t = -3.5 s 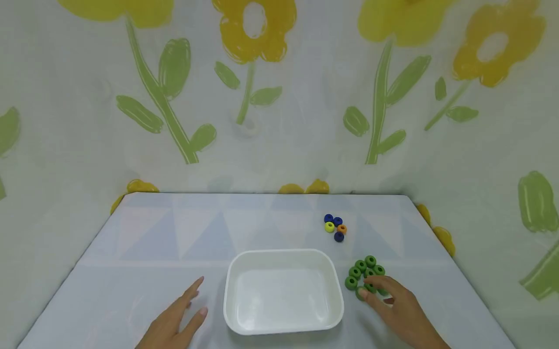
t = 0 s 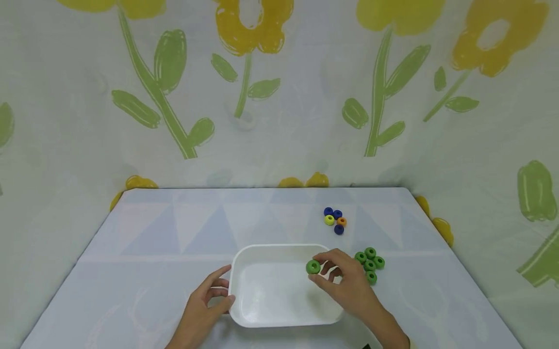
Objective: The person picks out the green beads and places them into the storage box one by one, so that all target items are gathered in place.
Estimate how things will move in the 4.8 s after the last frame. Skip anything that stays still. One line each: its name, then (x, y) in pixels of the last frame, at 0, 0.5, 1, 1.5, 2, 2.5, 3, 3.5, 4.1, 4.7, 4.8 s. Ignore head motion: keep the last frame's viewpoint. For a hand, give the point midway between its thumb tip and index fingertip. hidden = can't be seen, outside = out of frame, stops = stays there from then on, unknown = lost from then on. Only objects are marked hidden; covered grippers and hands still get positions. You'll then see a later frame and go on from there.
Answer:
green bead: (313, 267) (277, 290) (260, 304) (247, 309) stops
right hand: (309, 272) (272, 296) (257, 309) (245, 314) (252, 308) (295, 282) (349, 270) (369, 282) (368, 287) (361, 287) (360, 287)

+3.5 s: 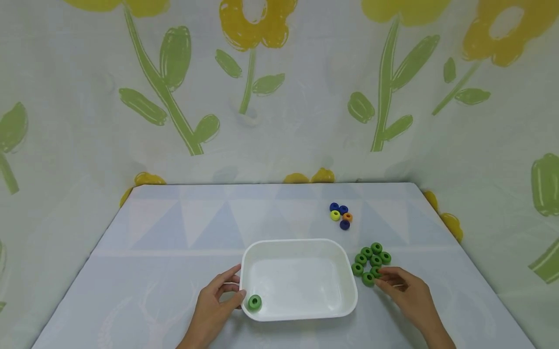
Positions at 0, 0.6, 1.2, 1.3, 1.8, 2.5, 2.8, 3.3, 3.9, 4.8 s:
green bead: (368, 279) (368, 279) (367, 279) (366, 279) (363, 280) (361, 272) (331, 266) (277, 281) (264, 288) (255, 290)
right hand: (375, 277) (373, 282) (367, 282) (366, 282) (363, 282) (362, 275) (329, 271) (275, 287) (263, 291) (261, 292)

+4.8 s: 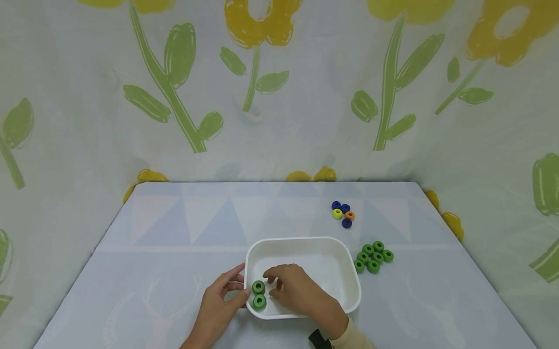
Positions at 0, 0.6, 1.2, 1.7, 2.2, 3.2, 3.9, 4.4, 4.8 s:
green bead: (373, 267) (373, 267) (373, 267) (373, 267) (373, 267) (371, 266) (375, 260) (378, 247) (350, 242)
right hand: (264, 288) (320, 260) (376, 257) (379, 264) (376, 267) (372, 270) (376, 264) (377, 249) (352, 246)

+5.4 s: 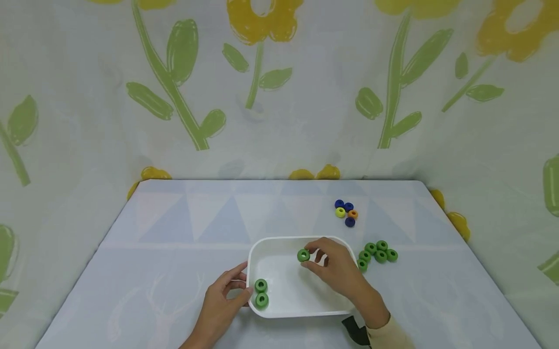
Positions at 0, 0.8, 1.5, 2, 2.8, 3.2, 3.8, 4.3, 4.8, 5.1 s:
green bead: (303, 255) (285, 273) (267, 275) stops
right hand: (302, 260) (284, 277) (268, 278) (268, 278) (266, 278) (271, 277) (287, 270) (318, 258) (358, 241) (367, 243)

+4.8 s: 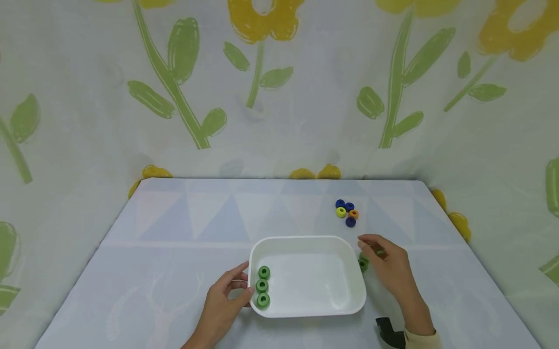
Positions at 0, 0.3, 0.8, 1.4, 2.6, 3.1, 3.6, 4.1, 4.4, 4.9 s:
green bead: (392, 255) (392, 255) (392, 255) (392, 255) (391, 255) (392, 249) (362, 237) (309, 248) (290, 258) (287, 270)
right hand: (358, 241) (367, 243) (379, 247) (393, 253) (392, 258) (392, 251) (362, 240) (309, 253) (290, 264) (285, 275)

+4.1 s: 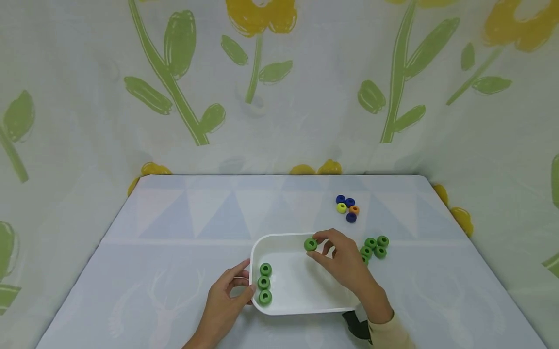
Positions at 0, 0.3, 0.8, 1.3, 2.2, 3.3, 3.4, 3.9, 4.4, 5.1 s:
green bead: (310, 244) (291, 255) (288, 267) (274, 261) (268, 258) stops
right hand: (310, 250) (291, 260) (285, 272) (279, 264) (271, 266) (311, 247) (318, 244) (356, 233) (379, 239) (382, 251)

